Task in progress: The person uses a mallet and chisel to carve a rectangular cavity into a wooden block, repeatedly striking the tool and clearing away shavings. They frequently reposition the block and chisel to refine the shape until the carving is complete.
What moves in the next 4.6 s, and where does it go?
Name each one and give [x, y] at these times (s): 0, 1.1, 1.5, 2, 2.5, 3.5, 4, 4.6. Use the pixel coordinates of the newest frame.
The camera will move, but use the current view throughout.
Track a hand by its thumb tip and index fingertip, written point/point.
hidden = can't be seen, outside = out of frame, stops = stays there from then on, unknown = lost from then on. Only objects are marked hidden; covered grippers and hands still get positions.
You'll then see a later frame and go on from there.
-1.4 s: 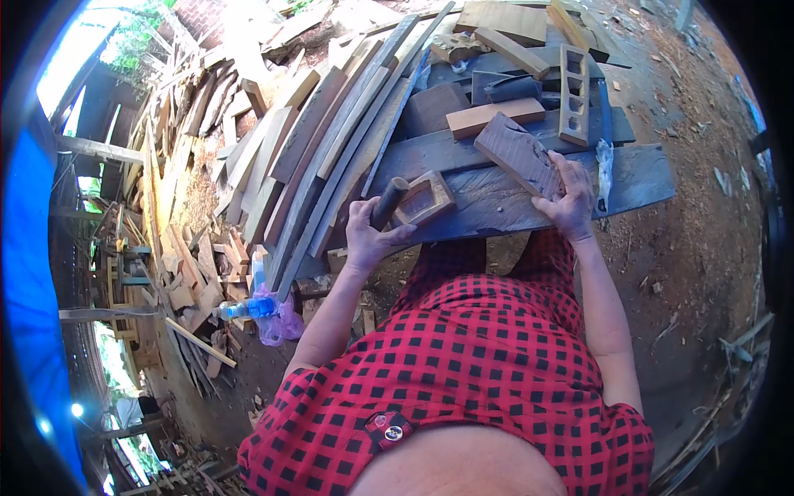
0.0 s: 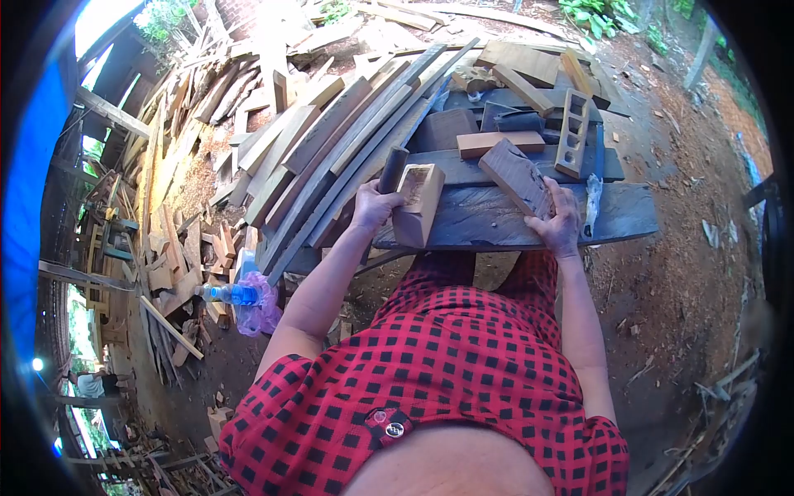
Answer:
wooden-handled chisel: [391, 175] [531, 189] [508, 187] [510, 202] [503, 195] [500, 186] stops
solid wooden block mallet: [517, 179] [505, 158] [508, 160] [508, 165] [509, 165] [517, 165] [559, 196] [624, 189]
wooden block with rectangular cavity: [418, 202] [391, 195] stops
left hand: [406, 198]/[399, 193] [518, 200]/[525, 171] [504, 200]/[514, 167] [516, 212]/[514, 176] [509, 214]/[503, 190] [505, 202]/[499, 182] [506, 207]/[502, 187] [504, 207]/[494, 189]
right hand: [532, 218]/[547, 178] [524, 219]/[543, 178] [525, 218]/[541, 180] [527, 217]/[542, 178] [522, 215]/[543, 179] [534, 222]/[544, 185] [556, 250]/[577, 205] [600, 242]/[607, 202]

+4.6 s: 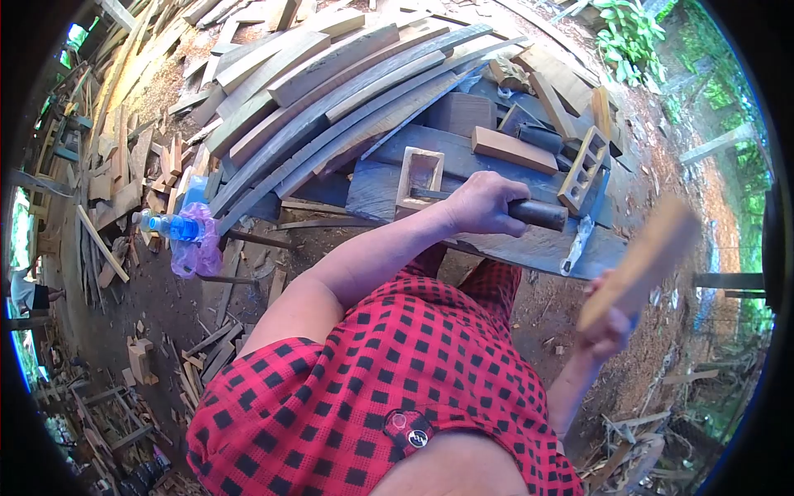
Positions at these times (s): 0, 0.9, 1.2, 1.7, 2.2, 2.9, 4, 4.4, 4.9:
wooden-handled chisel: [517, 210] [508, 206] [507, 206] [498, 204] [489, 209] [489, 214] [480, 203] [477, 202] [467, 198]
solid wooden block mallet: [638, 267] [652, 264] [569, 239] [557, 233] [553, 237] [624, 267] [661, 304] [670, 275] [554, 226]
left hand: [521, 230]/[514, 207] [512, 226]/[508, 203] [504, 223]/[505, 202] [501, 224]/[501, 202] [494, 230]/[491, 205] [493, 233]/[491, 212] [485, 224]/[481, 205] [487, 228]/[479, 205] [482, 225]/[472, 199]
right hand: [604, 305]/[613, 265] [622, 299]/[635, 260] [563, 289]/[585, 249] [545, 288]/[565, 247] [533, 286]/[562, 243] [588, 308]/[619, 265] [621, 312]/[639, 268] [628, 315]/[648, 259] [539, 276]/[557, 227]

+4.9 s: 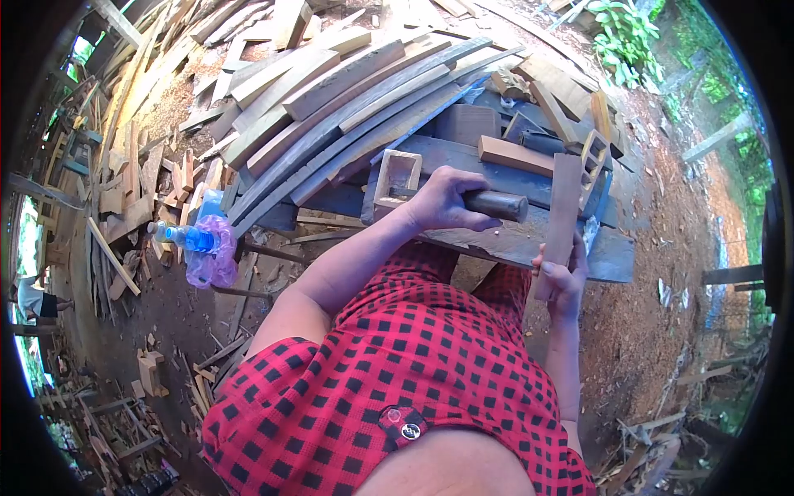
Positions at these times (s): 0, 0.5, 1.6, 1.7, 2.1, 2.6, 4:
wooden-handled chisel: [476, 201] [487, 242] [482, 203] [483, 202] [478, 199] stops
solid wooden block mallet: [560, 223] [523, 219] [649, 245] [619, 246] [666, 265] [660, 273] [663, 278]
left hand: [491, 225]/[481, 202] [483, 255]/[487, 229] [498, 231]/[488, 207] [495, 228]/[485, 204] [491, 227]/[480, 201] stops
right hand: [547, 271]/[562, 225] [521, 260]/[539, 230] [608, 275]/[631, 230] [560, 278]/[590, 229] [610, 296]/[630, 237] [608, 291]/[630, 239] [615, 295]/[642, 241]

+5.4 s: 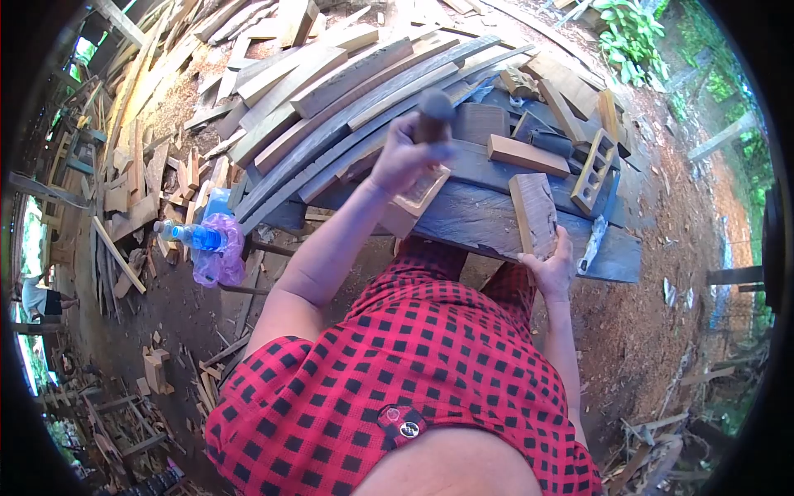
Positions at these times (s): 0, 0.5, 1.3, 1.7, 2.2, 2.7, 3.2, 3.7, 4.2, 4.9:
wooden-handled chisel: [432, 128] [487, 218] [495, 210] [491, 208] [492, 203] [489, 193] [492, 196] [498, 199] [415, 95] [478, 243]
solid wooden block mallet: [535, 216] [533, 214] [650, 241] [631, 249] [669, 263] [686, 269] [668, 275] [570, 221] [541, 216] [531, 215]
wooden block with rectangular cavity: [413, 198] [413, 184] [413, 184] [413, 184] [413, 184] [413, 184] [413, 184] [413, 184] [411, 180] [401, 173]
left hand: [452, 151]/[442, 143] [500, 236]/[497, 209] [501, 227]/[505, 201] [500, 223]/[500, 198] [498, 217]/[499, 193] [495, 212]/[497, 186] [497, 209]/[498, 192] [504, 206]/[503, 195] [442, 109]/[434, 106] [480, 254]/[485, 231]
right hand: [523, 256]/[560, 225] [523, 260]/[559, 225] [606, 281]/[636, 241] [588, 298]/[618, 252] [618, 308]/[652, 256] [625, 299]/[653, 259] [614, 276]/[647, 246] [543, 260]/[575, 232] [528, 252]/[557, 227] [521, 258]/[555, 227]

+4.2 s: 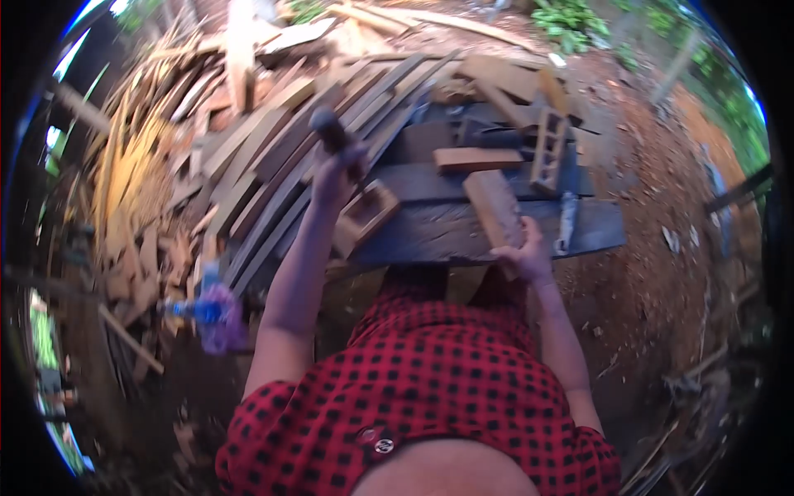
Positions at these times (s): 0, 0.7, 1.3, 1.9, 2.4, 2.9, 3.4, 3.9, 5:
wooden-handled chisel: [336, 143] [433, 258] [433, 252] [432, 225] [434, 224] [431, 224] [425, 198] [321, 152] [317, 163]
solid wooden block mallet: [498, 213] [488, 216] [502, 211] [540, 228] [616, 253] [520, 191] [499, 199] stops
left hand: [362, 147]/[356, 146] [439, 267]/[436, 245] [441, 262]/[441, 239] [456, 244]/[455, 213] [447, 233]/[438, 214] [442, 238]/[433, 214] [444, 209]/[434, 185] [460, 408]/[499, 344] [644, 424]/[603, 417]
right hand: [494, 252]/[519, 218] [490, 259]/[517, 219] [500, 255]/[530, 218] [506, 309]/[574, 251] [538, 298]/[593, 243] [516, 237]/[543, 195] [439, 241]/[435, 168] [297, 141]/[304, 127] [293, 147]/[301, 133]

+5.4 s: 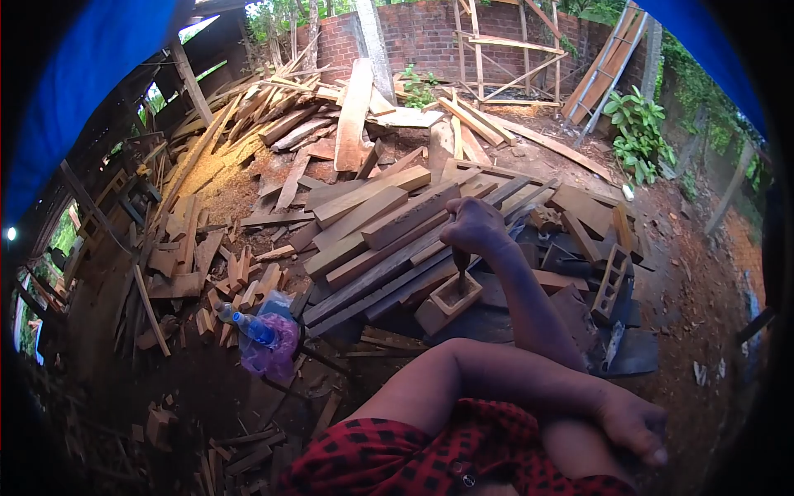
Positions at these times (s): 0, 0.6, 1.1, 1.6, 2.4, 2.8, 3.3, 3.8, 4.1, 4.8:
wooden-handled chisel: [460, 255] [465, 259] [492, 265] [508, 310] [489, 320] [505, 291] [525, 284] [501, 278] [516, 272] [525, 290]
wooden block with rectangular cavity: [449, 301] [449, 301] [449, 301] [459, 295] [462, 296] [462, 299] [473, 306] stops
left hand: [651, 467]/[626, 470] [660, 455]/[625, 477] [546, 395]/[561, 391] [462, 320]/[447, 281] [463, 319]/[450, 283] [460, 323]/[449, 285] [463, 329]/[466, 292] stops
right hand: [449, 234]/[456, 226] [458, 240]/[460, 231] [490, 251]/[501, 244] [526, 331]/[526, 310] [503, 344]/[490, 327] [522, 286]/[529, 274] [549, 284]/[547, 275] [519, 275]/[518, 266] [536, 260]/[537, 254] [551, 283]/[553, 277]

